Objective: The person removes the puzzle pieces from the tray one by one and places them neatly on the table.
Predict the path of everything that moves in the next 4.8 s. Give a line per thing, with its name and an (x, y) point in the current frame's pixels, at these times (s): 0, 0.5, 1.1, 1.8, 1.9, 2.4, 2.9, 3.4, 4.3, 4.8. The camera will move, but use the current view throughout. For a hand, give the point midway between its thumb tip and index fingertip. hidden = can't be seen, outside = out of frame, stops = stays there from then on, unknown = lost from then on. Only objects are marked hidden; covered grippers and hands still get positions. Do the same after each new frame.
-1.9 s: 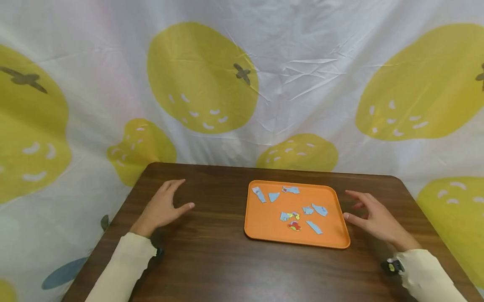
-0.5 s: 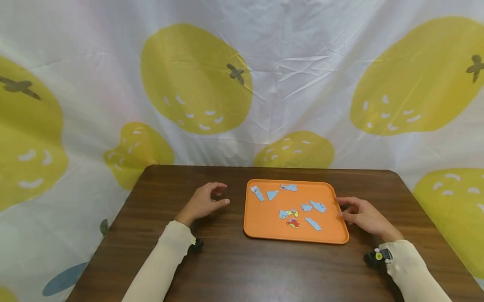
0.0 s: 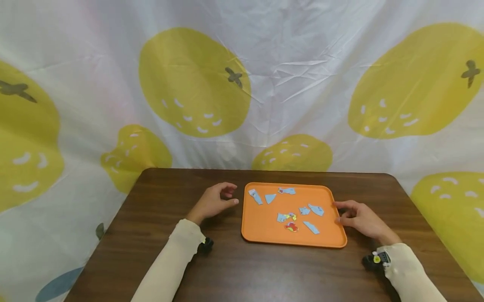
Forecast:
long light-blue puzzle piece with a pink end: (256, 196) (256, 196) (256, 196) (256, 197) (256, 196) (256, 198) (258, 193) (251, 190) (229, 194) (216, 194)
left hand: (240, 192) (250, 190) (259, 192) (261, 191) (261, 191) (258, 193) (257, 193) (252, 186) (233, 188) (220, 188)

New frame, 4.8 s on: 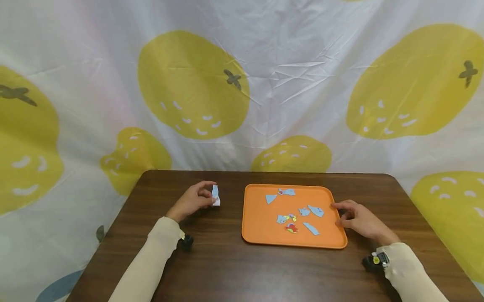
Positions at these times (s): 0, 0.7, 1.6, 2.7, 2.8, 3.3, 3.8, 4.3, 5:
left hand: (220, 189) (222, 188) (225, 190) (225, 191) (226, 191) (239, 187) (258, 185) (271, 191) (274, 195)

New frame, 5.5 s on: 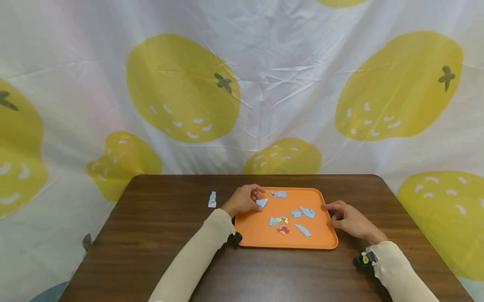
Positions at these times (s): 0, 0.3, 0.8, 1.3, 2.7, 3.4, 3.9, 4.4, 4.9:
triangular light-blue puzzle piece: (262, 203) (261, 203) (258, 202) (256, 200) (220, 194) (202, 199) stops
left hand: (266, 199) (266, 199) (263, 197) (260, 194) (225, 188) (208, 193) stops

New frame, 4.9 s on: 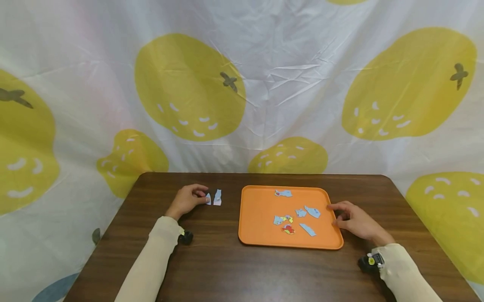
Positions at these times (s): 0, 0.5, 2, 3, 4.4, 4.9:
left hand: (213, 192) (214, 191) (258, 188) (277, 201) (281, 212) (280, 207)

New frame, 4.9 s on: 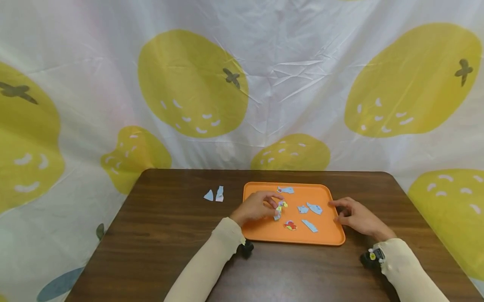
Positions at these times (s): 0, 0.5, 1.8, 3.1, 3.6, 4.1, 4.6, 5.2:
blue and yellow puzzle piece: (280, 210) (273, 205) (233, 194) (201, 191) (199, 192) stops
left hand: (282, 204) (275, 198) (237, 188) (206, 185) (205, 186) stops

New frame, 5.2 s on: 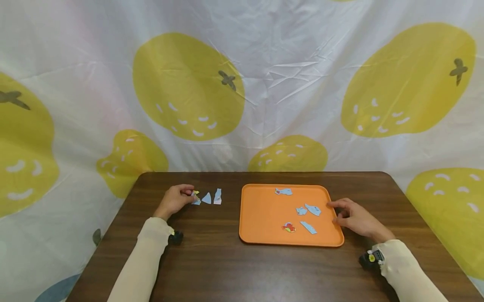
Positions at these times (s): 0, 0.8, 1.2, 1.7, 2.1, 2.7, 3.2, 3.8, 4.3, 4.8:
small red puzzle piece: (289, 227) (289, 227) (289, 227) (289, 227) (289, 227) (289, 227) (289, 227) (289, 227) (286, 226) (278, 220)
left hand: (201, 190) (209, 188) (222, 188) (240, 194) (253, 199) (272, 210) (289, 217) (294, 221) (292, 223) (284, 217)

